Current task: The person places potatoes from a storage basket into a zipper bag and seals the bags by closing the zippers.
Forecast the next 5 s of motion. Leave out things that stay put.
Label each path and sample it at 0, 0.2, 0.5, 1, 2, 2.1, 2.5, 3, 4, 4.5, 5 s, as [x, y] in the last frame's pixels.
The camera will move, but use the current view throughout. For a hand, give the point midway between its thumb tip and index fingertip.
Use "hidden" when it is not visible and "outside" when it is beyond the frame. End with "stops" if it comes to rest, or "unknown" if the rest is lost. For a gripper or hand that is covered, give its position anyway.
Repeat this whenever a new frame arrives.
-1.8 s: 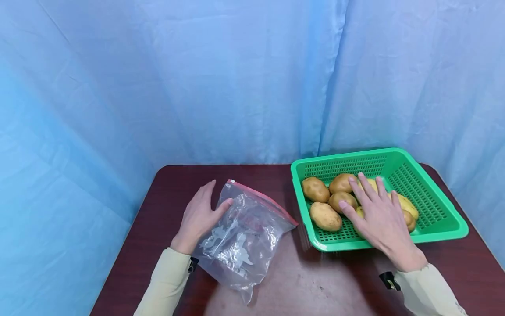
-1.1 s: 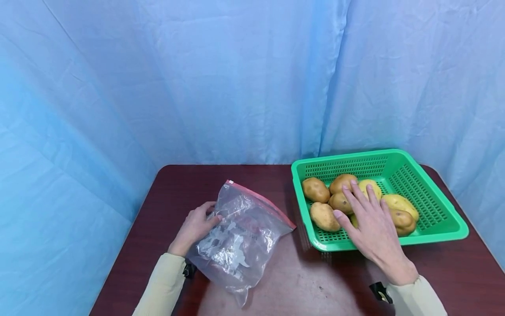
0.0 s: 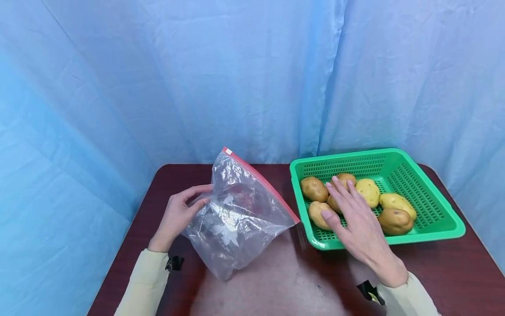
clear zipper bag with red seal: [237, 216] [235, 210] [242, 210] [256, 213] [262, 216] [262, 216] [272, 214] [271, 205] [269, 205] [272, 208] [273, 214]
left hand: [216, 193] [212, 189] [217, 188] [229, 188] [236, 190] [235, 188] [234, 183] [260, 184] [268, 195] [270, 201] [270, 210]
right hand: [328, 197] [324, 196] [319, 195] [313, 198] [302, 210] [301, 209] [298, 206] [292, 201] [293, 207] [300, 213] [310, 220]

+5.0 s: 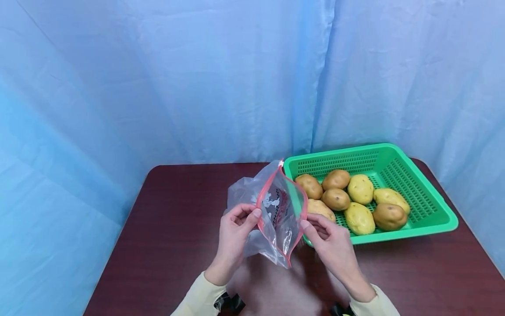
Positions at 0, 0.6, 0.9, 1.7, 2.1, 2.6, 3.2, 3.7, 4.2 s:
long brown potato: [390, 217] [390, 217] [390, 217] [390, 217] [390, 217] [389, 215] [392, 207] [389, 203] [375, 205]
right hand: [305, 218] [351, 218] [373, 210] [382, 204] [380, 206] [380, 208] [388, 199] [392, 195] [382, 197]

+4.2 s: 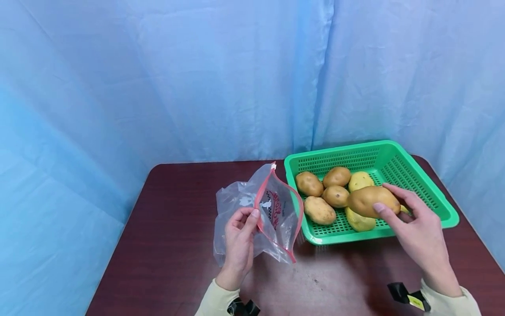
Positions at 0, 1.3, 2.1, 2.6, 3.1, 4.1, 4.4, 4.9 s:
long brown potato: [374, 202] [290, 205] [238, 212] [231, 216] stops
right hand: [382, 194] [296, 201] [308, 204] [344, 196] [342, 191] [335, 191] [336, 192] [346, 186]

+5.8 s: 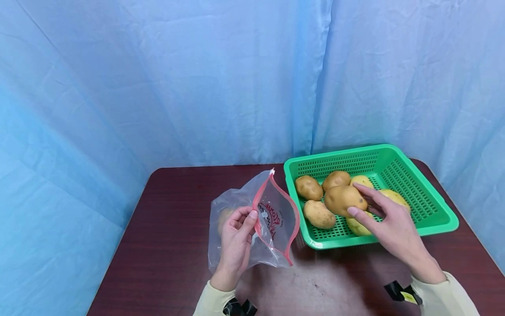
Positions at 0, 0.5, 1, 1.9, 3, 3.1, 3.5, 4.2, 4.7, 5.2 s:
clear zipper bag with red seal: [254, 222] [254, 222] [254, 221] [255, 221] [258, 222] [260, 222] [265, 223] [271, 226] stops
oval brown potato: [346, 201] [336, 206] [321, 208] [290, 212] [250, 244] [248, 246] [246, 246] [250, 247] stops
right hand: [354, 197] [347, 202] [333, 203] [299, 210] [301, 210] [302, 208] [309, 203] [341, 199] [323, 201] [317, 202]

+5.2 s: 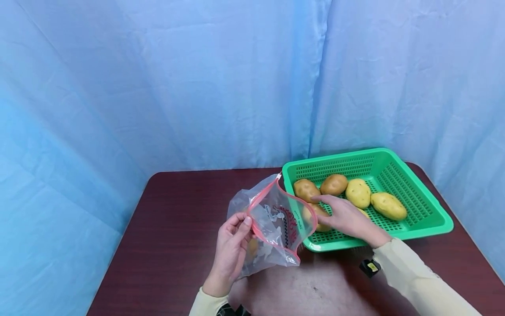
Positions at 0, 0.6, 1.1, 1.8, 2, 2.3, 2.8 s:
light tan potato: [318, 219] [317, 217] [321, 212] [335, 207] [338, 205] stops
right hand: [315, 204] [307, 217] [315, 209] [332, 201] [336, 200] [340, 199] [343, 197]

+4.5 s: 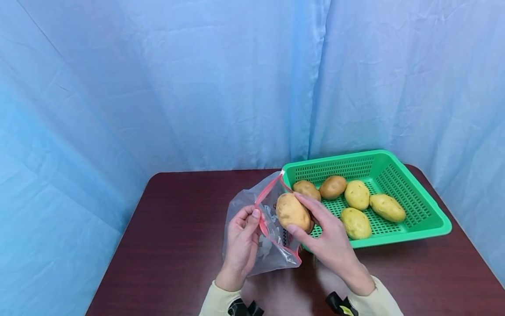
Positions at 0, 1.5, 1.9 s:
clear zipper bag with red seal: [263, 226] [257, 218] [267, 219]
light tan potato: [293, 214] [264, 225] [269, 220]
left hand: [264, 209] [233, 205] [251, 208]
right hand: [295, 210] [282, 194] [319, 195]

